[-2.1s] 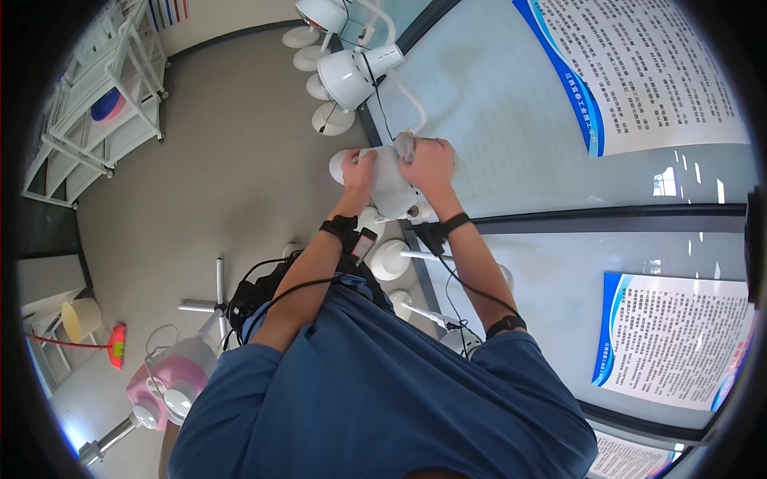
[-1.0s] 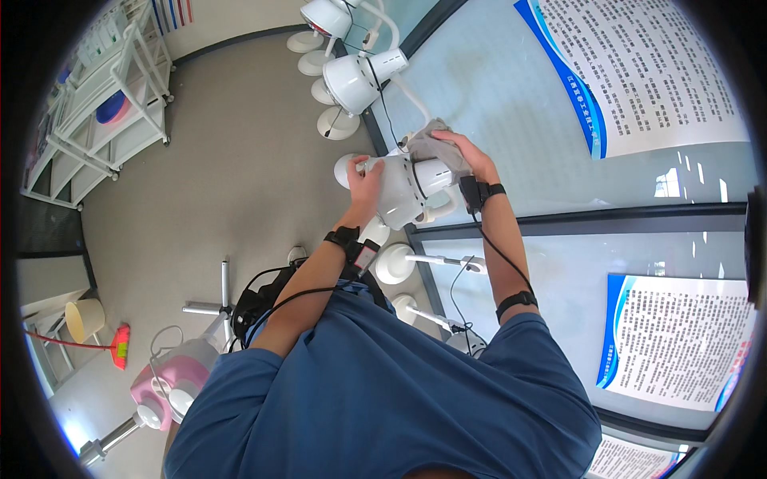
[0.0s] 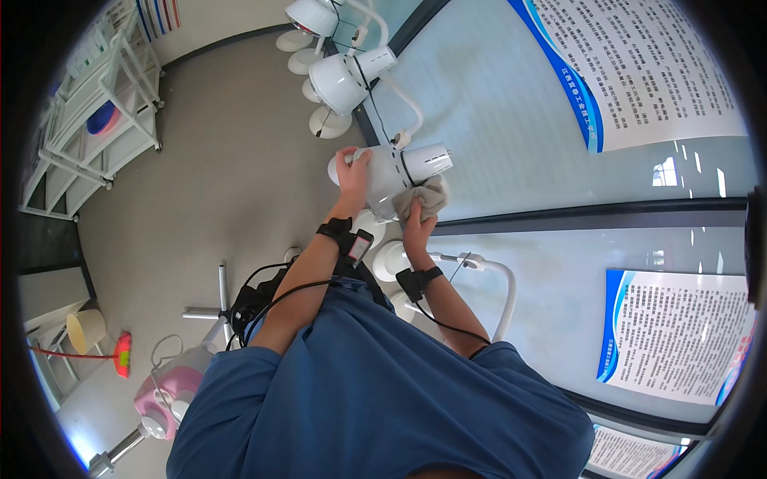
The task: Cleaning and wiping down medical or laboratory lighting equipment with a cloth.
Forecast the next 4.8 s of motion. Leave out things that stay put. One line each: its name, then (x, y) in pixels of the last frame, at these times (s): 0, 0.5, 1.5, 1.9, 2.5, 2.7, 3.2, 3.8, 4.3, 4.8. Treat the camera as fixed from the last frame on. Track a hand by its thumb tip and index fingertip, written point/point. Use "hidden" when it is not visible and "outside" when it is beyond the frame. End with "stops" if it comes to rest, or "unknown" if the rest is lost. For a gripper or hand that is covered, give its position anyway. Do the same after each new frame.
grey cloth: (422, 199) (420, 200) (393, 170) (366, 157) (384, 167) (399, 198) (408, 215) (413, 211) (404, 211) (383, 158)
left hand: (369, 149)/(356, 147) (367, 146)/(355, 145) (341, 146)/(360, 143) (325, 152)/(348, 148) (334, 153)/(347, 152) (351, 153)/(342, 154) (357, 153)/(349, 155) (352, 155)/(347, 157) (348, 153)/(343, 156) (340, 153)/(345, 150)
right hand: (415, 196)/(414, 192) (421, 188)/(410, 185) (368, 210)/(371, 173) (352, 148)/(363, 152) (366, 201)/(369, 175) (375, 226)/(391, 195) (423, 198)/(410, 192) (416, 203)/(412, 191) (387, 227)/(394, 209) (359, 179)/(365, 162)

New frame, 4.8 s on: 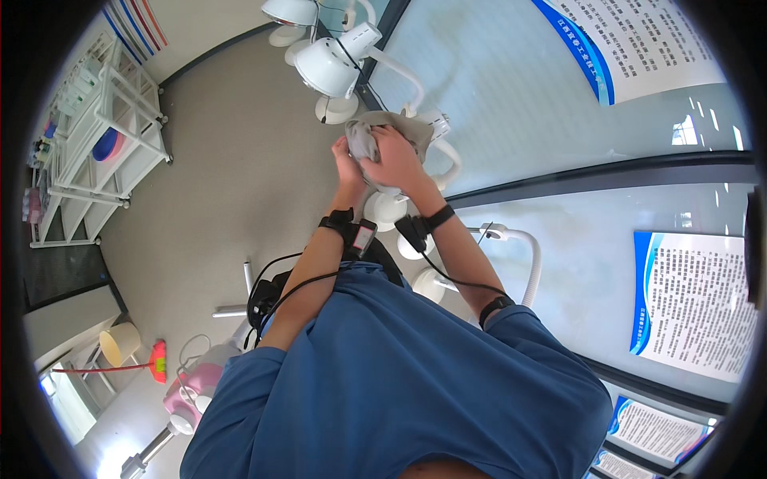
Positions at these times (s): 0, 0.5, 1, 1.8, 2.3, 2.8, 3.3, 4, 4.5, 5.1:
grey cloth: (386, 134) (369, 129) (364, 130) (411, 207) (400, 182) (370, 213) (369, 222) (378, 210) (365, 186) (351, 150)
white gooseneck floor lamp: (404, 146) (401, 162) (407, 157) (396, 158) (378, 162) (379, 161) (382, 163) (385, 150) (392, 147) (399, 156)
left hand: (346, 135)/(351, 132) (344, 144)/(353, 138) (338, 147)/(354, 132) (350, 142)/(360, 138) (335, 150)/(347, 149) (336, 145)/(342, 144) (330, 162)/(340, 163) (352, 178)/(378, 179) (349, 150)/(374, 152) (350, 143)/(371, 134)
right hand: (364, 158)/(369, 140) (352, 120)/(367, 125) (358, 158)/(361, 144) (405, 207)/(412, 193) (407, 162)/(398, 161) (389, 191)/(378, 184) (388, 203)/(377, 197) (400, 198)/(397, 192) (459, 113)/(453, 109) (442, 117)/(434, 119)

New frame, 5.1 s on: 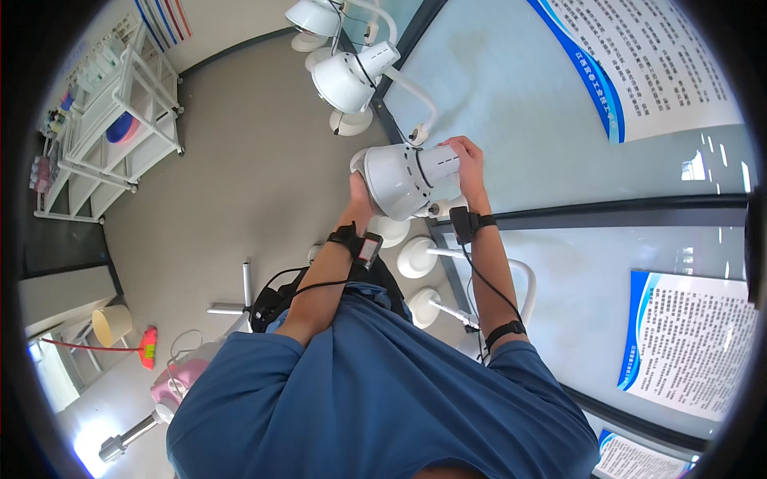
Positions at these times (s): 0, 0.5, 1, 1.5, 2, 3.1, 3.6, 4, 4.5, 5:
grey cloth: (360, 165) (405, 219) (379, 183) (422, 220) (378, 172) (384, 174) (383, 176) (407, 225) (374, 169) (396, 212)
white gooseneck floor lamp: (406, 176) (424, 177) (422, 175) (430, 175) (426, 172) stops
left hand: (359, 158)/(381, 152) (374, 168)/(401, 162) (369, 160)/(393, 155) (390, 177)/(410, 171) (368, 153)/(392, 148) (373, 168)/(393, 158) (375, 169)/(397, 162) (379, 177)/(402, 169) (372, 159)/(397, 155) (381, 174)/(402, 165)
right hand: (453, 141)/(445, 143) (463, 136)/(452, 139) (462, 134)/(451, 137) (466, 133)/(453, 135) stops

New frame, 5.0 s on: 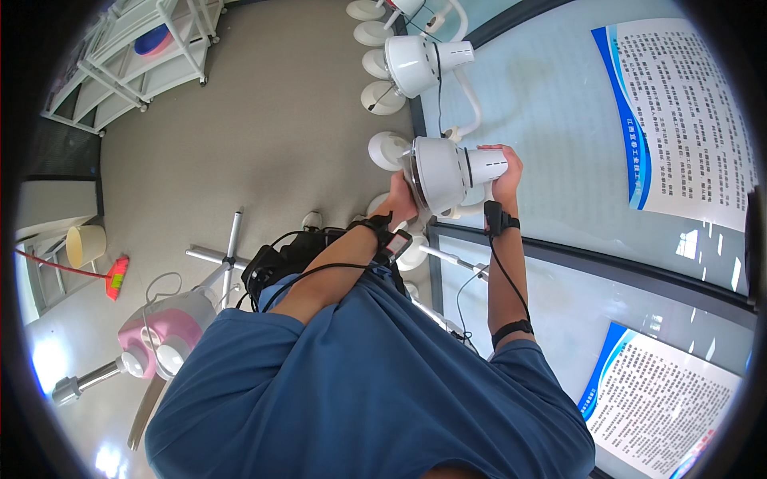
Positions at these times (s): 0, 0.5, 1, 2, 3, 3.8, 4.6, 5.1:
grey cloth: (413, 204) (423, 216) (423, 211) (385, 131) (377, 153) (391, 180) (387, 134) (413, 171)
white gooseneck floor lamp: (452, 171) (453, 171) (452, 170) (451, 169) (447, 171) (450, 168) (441, 173) (440, 218)
left hand: (410, 163)/(433, 161) (417, 173)/(439, 170) (411, 174)/(433, 167) (405, 135)/(427, 136) (404, 139)/(419, 142) (412, 157)/(436, 161) (396, 124)/(416, 130) (423, 172)/(431, 175)

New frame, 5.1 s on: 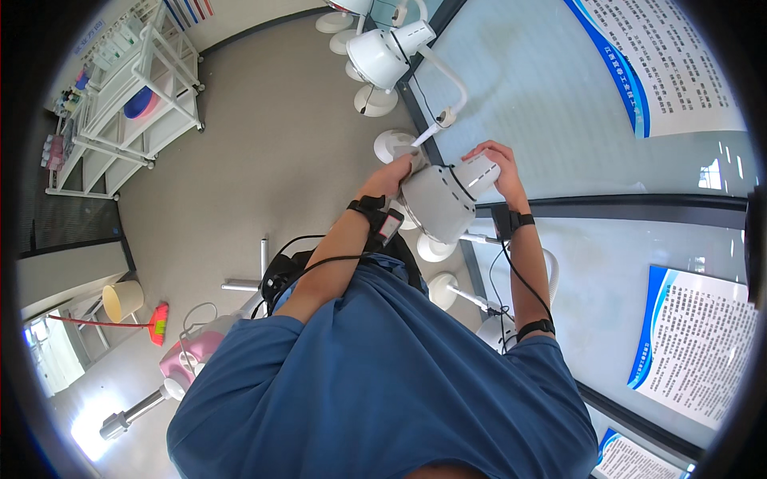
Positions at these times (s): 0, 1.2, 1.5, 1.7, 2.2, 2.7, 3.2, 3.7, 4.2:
grey cloth: (410, 158) (414, 162) (427, 160) (433, 157) (459, 152) (453, 67) (449, 89) (417, 101) (430, 93)
white gooseneck floor lamp: (447, 196) (468, 253) (472, 256) (472, 256) (472, 256) hidden hidden hidden hidden
left hand: (419, 157)/(428, 158) (405, 138)/(420, 144) (429, 131)/(443, 142) (440, 129)/(450, 139) (427, 76)/(433, 86) (424, 70)/(419, 48) (429, 74)/(420, 59) (427, 72)/(410, 58) (413, 64)/(399, 51)
right hand: (487, 149)/(477, 151) (499, 218)/(484, 211) (467, 186)/(455, 152) (438, 161)/(431, 133) (493, 130)/(483, 135) (445, 97)/(439, 78) (414, 88)/(417, 73) (405, 89)/(398, 79) (414, 96)/(420, 89)

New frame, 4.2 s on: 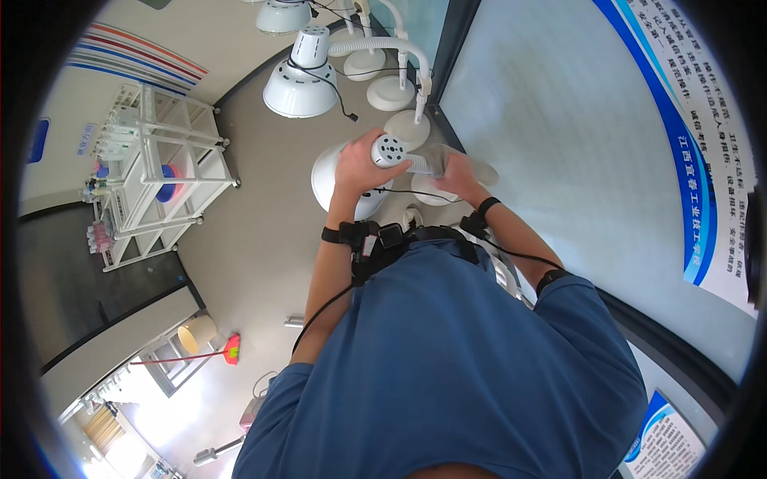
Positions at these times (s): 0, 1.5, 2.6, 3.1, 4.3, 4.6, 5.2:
grey cloth: (446, 163) (444, 173) (455, 167) (451, 177) stops
left hand: (408, 158)/(389, 140) (369, 149)/(368, 148) (372, 143)/(370, 139) (370, 140)/(367, 139) (373, 142)/(370, 142) (373, 148)/(371, 148) (372, 156)/(371, 154)
right hand: (427, 171)/(434, 158) (401, 180)/(412, 167) (448, 175)/(458, 165) (382, 176)/(391, 164) (389, 178)/(395, 168) (389, 179)/(391, 168) (422, 185)/(423, 168)

